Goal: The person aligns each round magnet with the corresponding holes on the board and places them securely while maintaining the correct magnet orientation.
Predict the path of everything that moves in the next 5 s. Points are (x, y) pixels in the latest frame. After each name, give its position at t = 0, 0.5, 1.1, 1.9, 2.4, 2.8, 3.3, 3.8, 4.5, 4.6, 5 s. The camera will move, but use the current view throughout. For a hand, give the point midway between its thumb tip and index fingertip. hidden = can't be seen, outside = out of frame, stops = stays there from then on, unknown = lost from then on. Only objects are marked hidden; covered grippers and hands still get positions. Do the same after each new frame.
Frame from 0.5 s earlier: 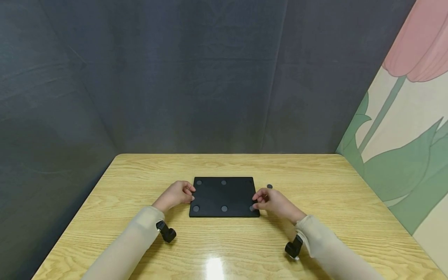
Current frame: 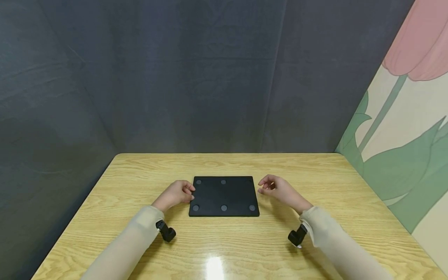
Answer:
right hand: (264, 188) (268, 179) (273, 178) (273, 182) (273, 184) stops

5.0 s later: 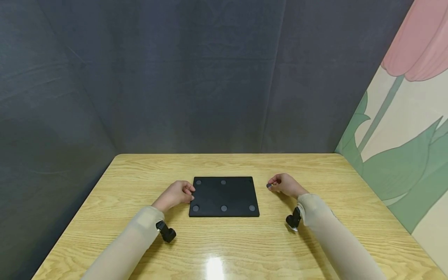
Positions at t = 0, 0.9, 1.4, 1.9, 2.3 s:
round dark gray magnet: (269, 185) (267, 180) (262, 176) (257, 176) (254, 176)
right hand: (274, 187) (272, 182) (267, 178) (261, 177) (259, 177)

